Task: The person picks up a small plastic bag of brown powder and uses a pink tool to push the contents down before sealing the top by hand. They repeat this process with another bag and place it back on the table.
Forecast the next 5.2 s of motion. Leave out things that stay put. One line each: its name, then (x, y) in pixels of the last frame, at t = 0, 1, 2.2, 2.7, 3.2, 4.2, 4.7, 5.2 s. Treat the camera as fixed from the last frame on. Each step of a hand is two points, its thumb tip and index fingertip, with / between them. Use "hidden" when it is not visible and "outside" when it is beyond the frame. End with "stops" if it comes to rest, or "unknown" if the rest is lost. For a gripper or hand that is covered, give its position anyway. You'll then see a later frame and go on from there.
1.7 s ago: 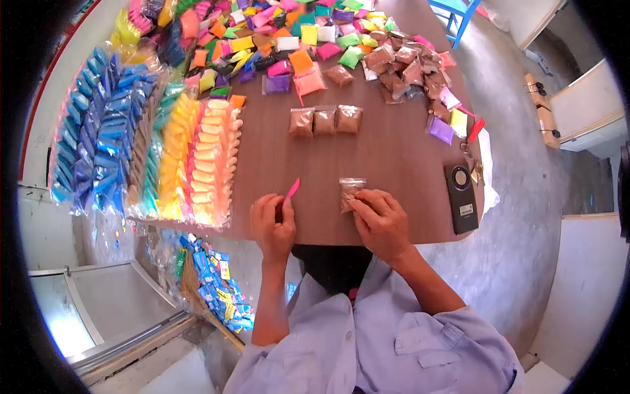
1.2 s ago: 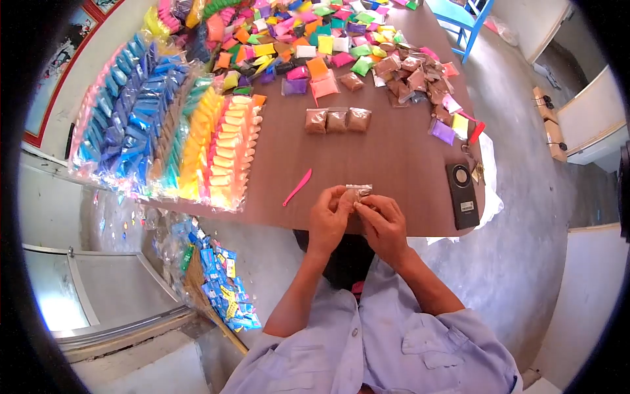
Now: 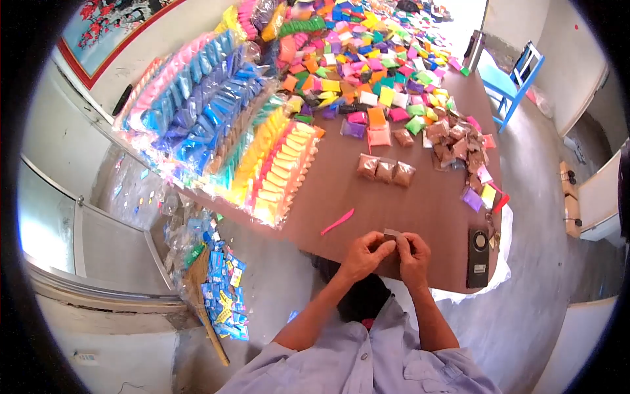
left hand: (390, 243)/(389, 244) (390, 246)/(389, 245) (383, 242)/(385, 242) (377, 236)/(379, 237) (382, 242)/(384, 239) (384, 244)/(383, 242) stops

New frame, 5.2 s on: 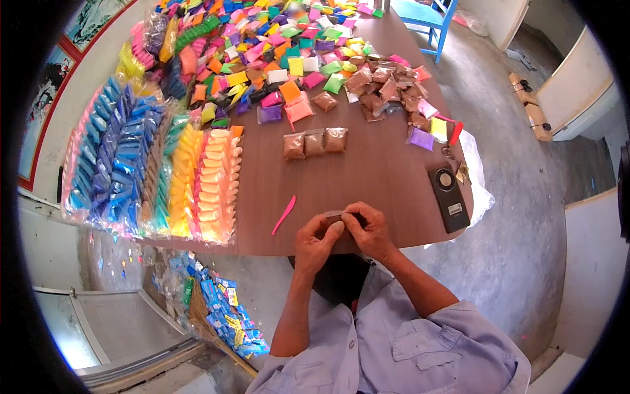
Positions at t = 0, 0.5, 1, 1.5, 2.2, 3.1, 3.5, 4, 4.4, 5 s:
left hand: (338, 223)/(339, 219) (332, 218)/(336, 218) (326, 217)/(330, 217) (335, 222)/(336, 218) (341, 224)/(340, 218) (339, 226)/(337, 216) (336, 225)/(335, 215) (334, 220)/(335, 214) (333, 221)/(334, 218) (342, 223)/(341, 219)

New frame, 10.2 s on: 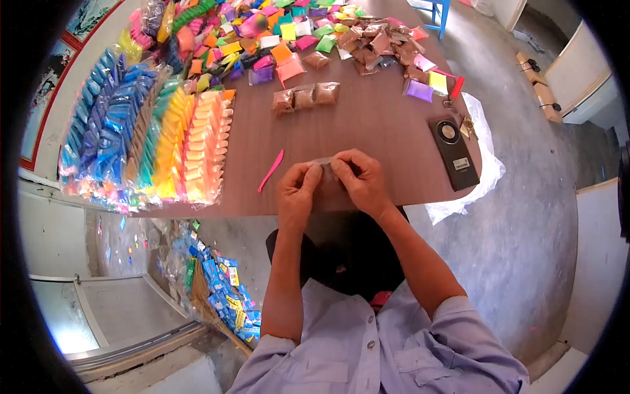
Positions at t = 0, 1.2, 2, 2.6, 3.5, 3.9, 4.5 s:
small clear bag of brown powder: (326, 170) (321, 164) (327, 159) (330, 155) (323, 165) (324, 173) (327, 174)
left hand: (315, 166)/(319, 167) (326, 173)/(327, 176) (332, 173)/(330, 169) (324, 173)/(323, 164) (318, 169)/(321, 164) stops
right hand: (334, 164)/(334, 163) (334, 161)/(333, 160) (339, 159)/(337, 154) (338, 157)/(336, 150) (330, 168)/(329, 161) stops

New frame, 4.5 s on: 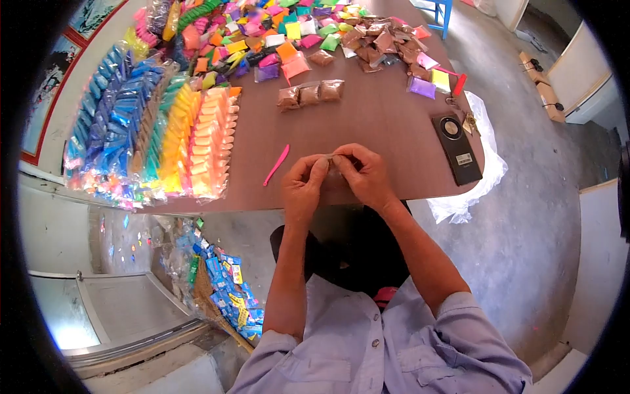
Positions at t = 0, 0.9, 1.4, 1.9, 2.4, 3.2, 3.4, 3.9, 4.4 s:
small clear bag of brown powder: (332, 167) (346, 175) stops
pink plastic sculpting tool: (277, 164) (282, 169) (288, 174) (323, 180) (326, 167) (346, 172) (324, 166) (320, 168) (320, 173)
left hand: (323, 161)/(325, 157) (278, 171)/(274, 170) (283, 178)/(279, 179) (316, 184)/(313, 182) (321, 169)/(320, 164) (337, 174)/(336, 171) (319, 166)/(318, 164) (315, 170)/(314, 167) (316, 174)/(315, 173)
right hand: (336, 160)/(334, 157) (349, 190)/(350, 174) (364, 193)/(356, 185) (363, 193)/(357, 184) (363, 193)/(354, 183) (361, 195)/(355, 182) stops

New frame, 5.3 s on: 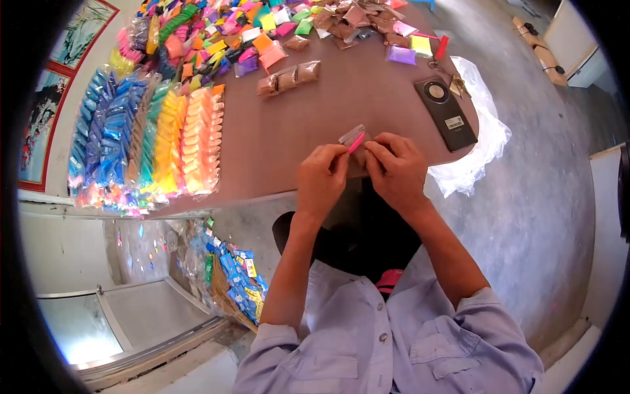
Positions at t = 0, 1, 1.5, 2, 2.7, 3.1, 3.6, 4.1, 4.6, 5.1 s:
small clear bag of brown powder: (357, 146) (362, 142) (365, 145) (364, 143) (362, 140) (359, 145) (358, 158) (357, 192) (356, 209) (356, 210)
pink plastic sculpting tool: (350, 149) (315, 142) (351, 140) (353, 134) (351, 128) (329, 146) (295, 152) (293, 157) stops
left hand: (344, 152)/(344, 148) (311, 146)/(311, 142) (347, 145)/(348, 138) (351, 144)/(348, 143) (347, 136)/(342, 134) (326, 149)/(325, 148) (297, 146)/(291, 138) (342, 186)/(345, 186) (339, 203)/(343, 202) (337, 203)/(343, 205)
right hand: (372, 154)/(370, 144) (361, 145)/(369, 134) (360, 146)/(366, 138) unknown

